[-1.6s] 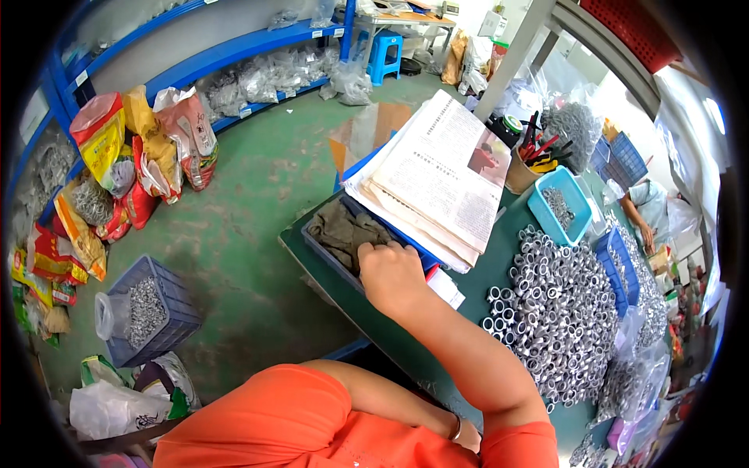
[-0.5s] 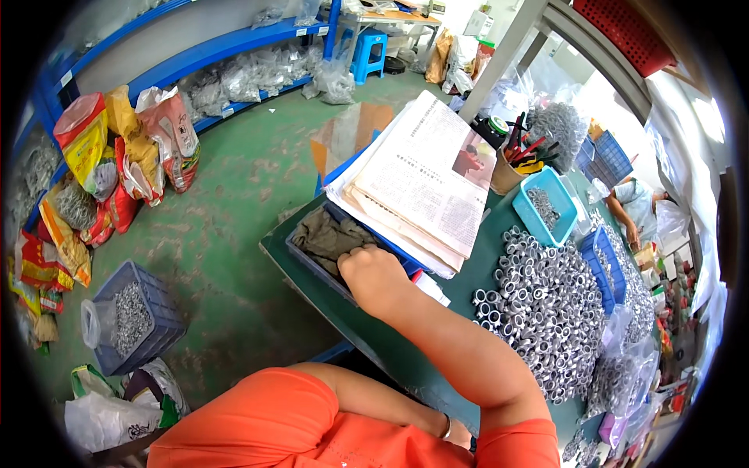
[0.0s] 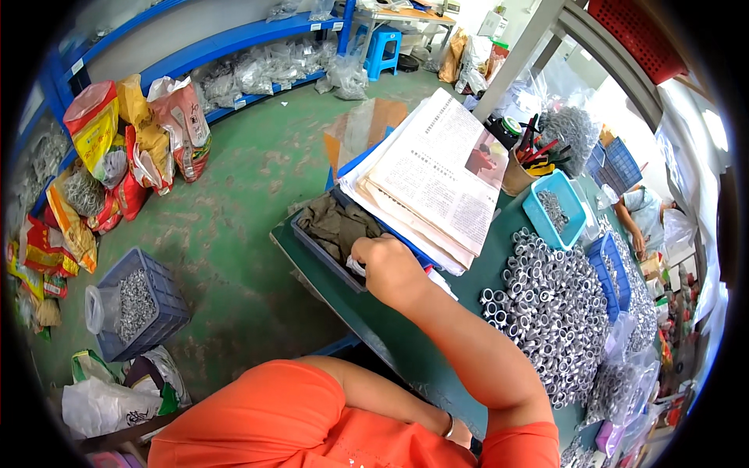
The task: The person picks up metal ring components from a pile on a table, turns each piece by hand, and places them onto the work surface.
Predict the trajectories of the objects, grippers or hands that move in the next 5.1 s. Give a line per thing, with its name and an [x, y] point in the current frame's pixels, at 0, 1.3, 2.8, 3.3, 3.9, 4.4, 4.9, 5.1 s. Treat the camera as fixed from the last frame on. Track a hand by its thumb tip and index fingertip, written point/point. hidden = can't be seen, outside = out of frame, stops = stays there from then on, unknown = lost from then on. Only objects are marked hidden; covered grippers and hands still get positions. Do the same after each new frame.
silver metal ring: hidden [523, 433] [520, 456] [514, 458] hidden hidden hidden hidden
right hand: [375, 263]/[365, 260] [530, 447]/[536, 440] [517, 456]/[518, 451] [513, 458]/[516, 454] [516, 429]/[530, 426] [537, 439]/[535, 430] [553, 425]/[540, 423] [525, 411]/[533, 413]

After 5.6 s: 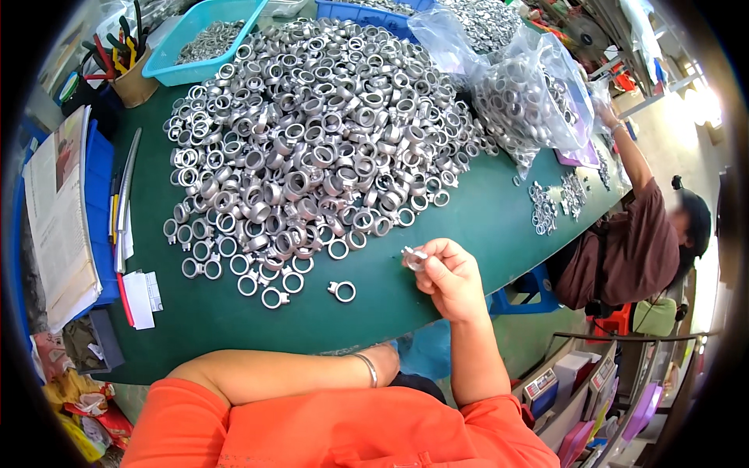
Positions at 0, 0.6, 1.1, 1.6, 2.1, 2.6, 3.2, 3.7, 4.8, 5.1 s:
silver metal ring: [413, 259] [423, 260] [419, 266] [415, 272] [426, 309] hidden hidden hidden hidden hidden
silver metal ring: [382, 226] [382, 226] [384, 237] [391, 266] [424, 274] hidden hidden hidden hidden hidden
silver metal ring: [344, 291] [344, 291] [344, 291] [344, 291] [344, 291] [344, 291] [356, 306] [393, 279] [402, 291] hidden
silver metal ring: hidden hidden hidden hidden hidden [350, 240] [350, 240] [350, 240] [399, 259] hidden
left hand: [380, 377]/[385, 358] [381, 375]/[384, 358] [385, 378]/[386, 362] [380, 380]/[387, 360] [379, 375]/[380, 360] [381, 374]/[378, 367] [389, 369]/[392, 359] [376, 384]/[375, 372] [382, 384]/[380, 372] [385, 383]/[383, 370]
right hand: [425, 258]/[422, 255] [439, 264]/[425, 246] [386, 250]/[389, 244] [386, 283]/[405, 264] [423, 270]/[411, 265] [431, 332]/[437, 329] [360, 305]/[366, 296] [394, 285]/[394, 268] [421, 260]/[401, 253] [368, 234]/[378, 224]

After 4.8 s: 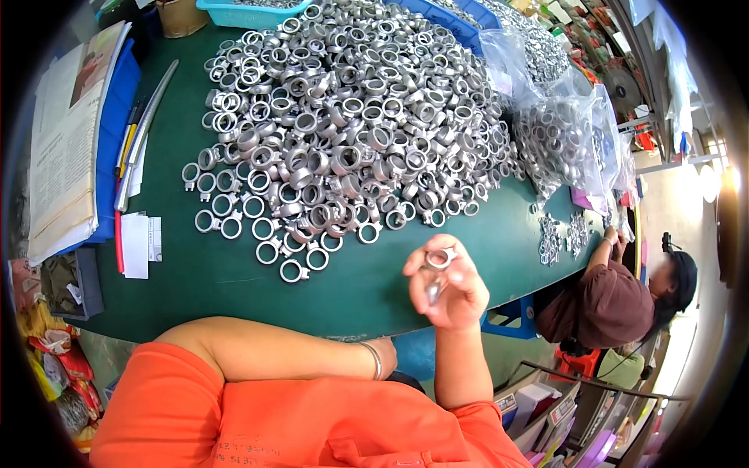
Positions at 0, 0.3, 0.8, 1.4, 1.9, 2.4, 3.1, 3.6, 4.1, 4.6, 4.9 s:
silver metal ring: [396, 219] [399, 219] [426, 261] hidden hidden hidden hidden hidden hidden hidden hidden
silver metal ring: hidden hidden [438, 217] [438, 217] [431, 240] [444, 274] hidden hidden hidden hidden hidden
silver metal ring: hidden hidden hidden hidden [425, 207] [425, 207] [424, 208] [441, 248] hidden hidden hidden
silver metal ring: hidden hidden hidden hidden hidden hidden hidden hidden [428, 192] [441, 241] [434, 339]
right hand: [453, 263]/[438, 252] [397, 225]/[410, 218] [422, 251]/[415, 240] [449, 339]/[451, 335] [427, 254]/[435, 247] [452, 282]/[449, 270] [422, 217]/[437, 213] [442, 247]/[431, 235] [433, 201]/[442, 191] [443, 239]/[436, 229] [440, 333]/[435, 332]

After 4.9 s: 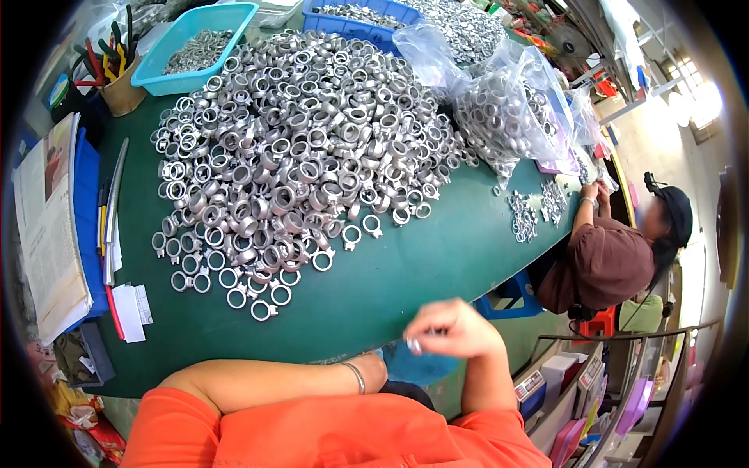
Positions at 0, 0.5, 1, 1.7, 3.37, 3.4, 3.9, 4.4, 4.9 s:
silver metal ring: [421, 211] [421, 211] [426, 228] [429, 231] hidden hidden [423, 271] hidden hidden
silver metal ring: hidden hidden hidden hidden [401, 233] [401, 234] [416, 251] hidden hidden
silver metal ring: hidden hidden hidden hidden [403, 213] [403, 213] [403, 213] [405, 218] [446, 303]
right hand: [419, 338]/[414, 338] [439, 241]/[444, 228] [431, 235]/[442, 229] [430, 233]/[431, 215] [406, 228]/[414, 224] [407, 229]/[414, 225] [422, 255]/[403, 240] [414, 227]/[413, 221] [466, 302]/[442, 290]

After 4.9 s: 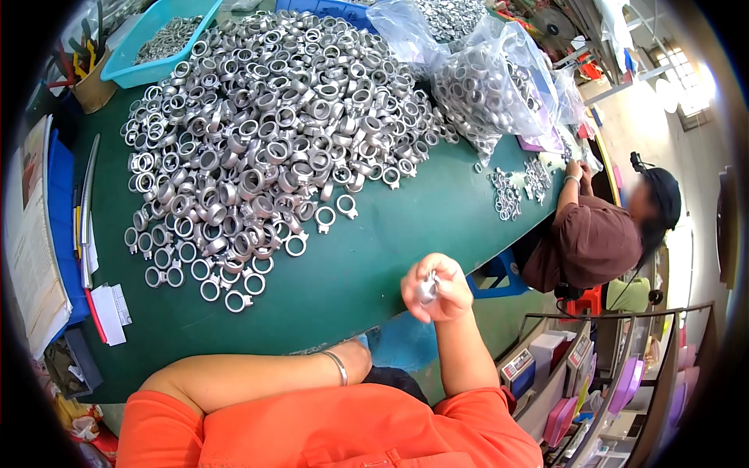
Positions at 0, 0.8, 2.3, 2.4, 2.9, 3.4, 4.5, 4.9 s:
silver metal ring: [325, 216] [325, 216] [337, 251] [351, 257] hidden hidden hidden hidden
silver metal ring: [346, 205] [348, 207] [369, 252] hidden hidden hidden hidden hidden
silver metal ring: [296, 246] [296, 246] [296, 246] [296, 246] [301, 250] [293, 249] [415, 329] hidden
left hand: [357, 376]/[356, 358] [358, 372]/[358, 358] [362, 379]/[357, 370] [362, 379]/[358, 370] [364, 379]/[359, 371] [361, 377]/[358, 371] [378, 360]/[391, 340] [367, 369]/[356, 363]
right hand: [448, 287]/[423, 274] [350, 219]/[356, 213] [348, 262]/[354, 245] [356, 255]/[352, 240] [306, 244]/[311, 234] [348, 244]/[332, 236] [415, 322]/[400, 317] [414, 320]/[410, 313]

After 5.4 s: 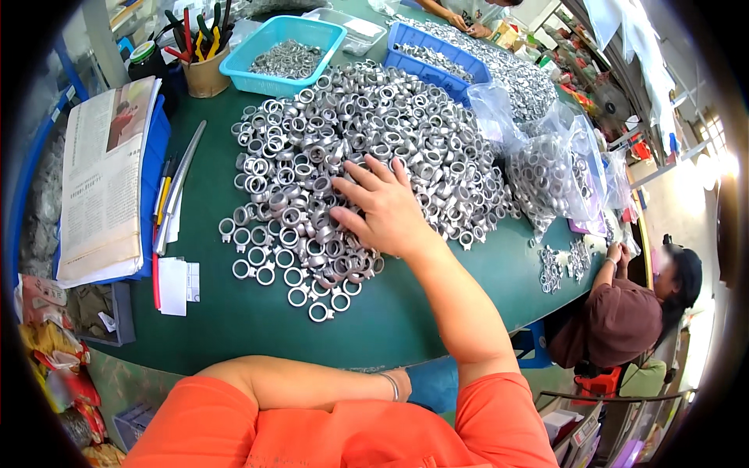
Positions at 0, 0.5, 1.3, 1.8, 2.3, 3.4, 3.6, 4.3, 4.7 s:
silver metal ring: hidden hidden hidden [470, 316] [470, 338] hidden hidden hidden hidden
silver metal ring: hidden hidden [438, 326] [438, 326] [438, 326] [442, 339] [447, 347] [460, 351] [453, 347]
left hand: [395, 408]/[391, 399] [393, 409]/[385, 396] [385, 402]/[380, 386] stops
right hand: [340, 211]/[343, 181] [372, 283]/[376, 257] [463, 305]/[470, 295] [466, 329]/[475, 323] [478, 339]/[476, 330] [434, 351]/[447, 346] [447, 355]/[453, 348] [460, 350]/[459, 343] [454, 345]/[453, 339]

